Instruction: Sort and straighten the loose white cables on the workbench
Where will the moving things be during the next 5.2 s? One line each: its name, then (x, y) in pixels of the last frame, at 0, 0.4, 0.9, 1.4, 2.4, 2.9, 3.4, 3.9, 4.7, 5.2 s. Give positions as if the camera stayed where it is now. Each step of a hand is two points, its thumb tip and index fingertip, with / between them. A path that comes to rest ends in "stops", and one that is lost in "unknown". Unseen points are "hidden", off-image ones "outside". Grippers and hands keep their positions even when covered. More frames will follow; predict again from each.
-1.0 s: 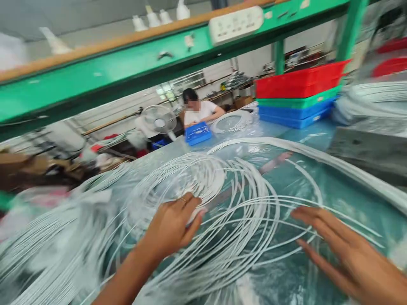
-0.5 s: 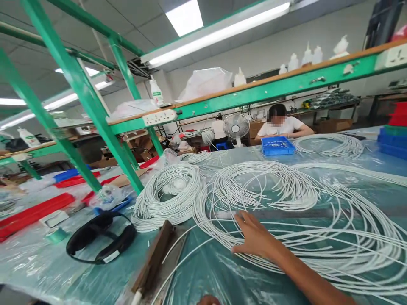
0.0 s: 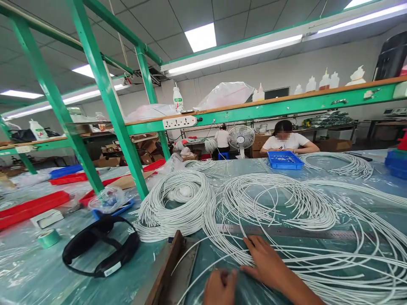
looped bunch of loose white cables: (299, 271) (245, 263) (256, 274) (241, 261) (238, 279) (232, 271) (234, 267) (243, 273) (236, 271) (237, 273)
right hand: (245, 269)/(243, 238) (255, 263)/(246, 254) (259, 277)/(242, 250) (270, 283)/(253, 265) unknown

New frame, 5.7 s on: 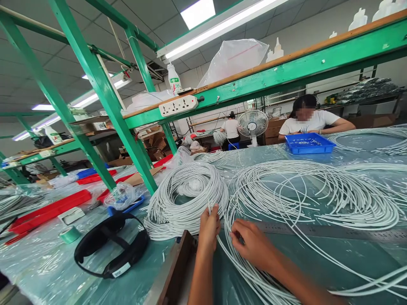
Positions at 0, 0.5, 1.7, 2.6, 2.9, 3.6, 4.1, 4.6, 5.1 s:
looped bunch of loose white cables: (258, 280) (264, 287) (263, 281) (267, 282) (273, 285) (264, 285) (264, 283) (262, 282) (267, 282)
left hand: (223, 202)/(214, 214) (205, 194)/(209, 211) (222, 199)/(223, 213) (238, 203)/(233, 213) (205, 198)/(205, 208) (219, 199)/(219, 212) (230, 200)/(226, 212) (222, 199)/(218, 211) (227, 199)/(219, 214)
right hand: (234, 234)/(234, 240) (248, 274)/(249, 274) (232, 226)/(235, 235) (238, 210)/(236, 216) (242, 244)/(249, 246) (240, 232)/(243, 236) (234, 221)/(234, 223) (241, 241)/(244, 244) (236, 246)/(236, 251)

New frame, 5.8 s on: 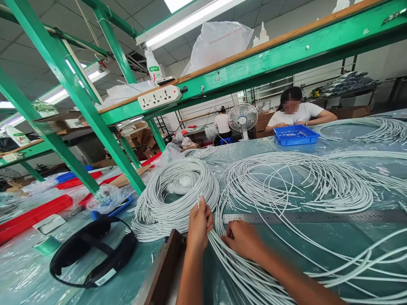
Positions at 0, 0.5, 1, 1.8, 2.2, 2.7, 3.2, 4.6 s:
looped bunch of loose white cables: (248, 275) (251, 276) (255, 276) (253, 275) (249, 273) (246, 276) (240, 269) (238, 279)
left hand: (207, 194)/(205, 213) (201, 192)/(203, 207) (191, 193)/(193, 207) (186, 196)/(194, 209) (185, 195)/(193, 209) (214, 197)/(205, 210) (191, 198)/(202, 210) (181, 200)/(193, 213)
right hand: (224, 235)/(229, 237) (229, 231)/(231, 230) (227, 239)/(233, 248) (230, 248)/(242, 250) (228, 236)/(230, 239) (219, 215)/(221, 221) (223, 220)/(222, 223) (224, 241)/(230, 253)

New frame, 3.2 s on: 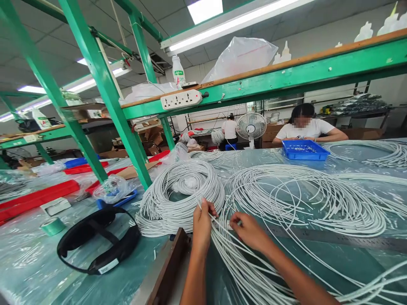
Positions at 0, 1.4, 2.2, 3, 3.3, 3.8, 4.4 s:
looped bunch of loose white cables: (248, 275) (248, 284) (250, 285) (251, 298) (259, 289) (252, 282) (225, 282)
left hand: (206, 197)/(212, 211) (197, 198)/(205, 213) (194, 201)/(199, 220) (207, 199)/(203, 212) (219, 197)/(212, 213) (208, 195)/(213, 209) (196, 193)/(202, 208)
right hand: (230, 224)/(229, 227) (234, 245)/(237, 257) (230, 247)/(232, 247) (260, 182)/(264, 185) (236, 204)/(240, 205) (217, 222)/(212, 214) (218, 286)/(215, 289)

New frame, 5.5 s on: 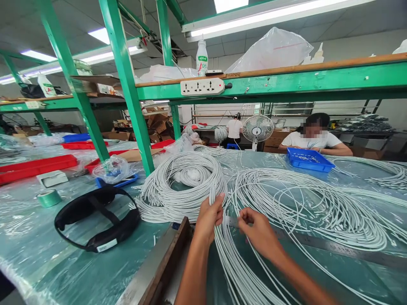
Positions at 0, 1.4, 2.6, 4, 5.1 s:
looped bunch of loose white cables: (245, 280) (245, 277) (253, 286) (255, 267) (239, 266)
left hand: (227, 192)/(215, 205) (225, 190)/(217, 208) (231, 190)/(221, 206) (235, 193)/(225, 208) (216, 187)/(218, 200)
right hand: (238, 219)/(239, 223) (234, 239)/(230, 231) (232, 246)/(230, 240) (268, 184)/(259, 188) (254, 297)/(275, 303)

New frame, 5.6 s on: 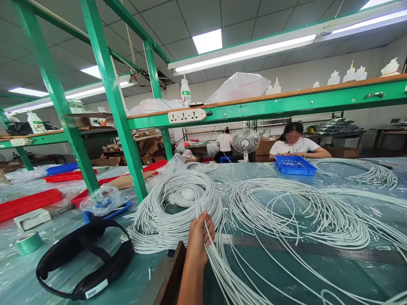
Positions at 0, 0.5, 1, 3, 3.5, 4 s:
looped bunch of loose white cables: (238, 286) (238, 290) (239, 290) outside outside outside
left hand: (212, 212)/(206, 222) (209, 209)/(209, 219) (206, 210)/(207, 222) (197, 210)/(199, 219) (199, 210)/(201, 221) (206, 212)/(204, 222)

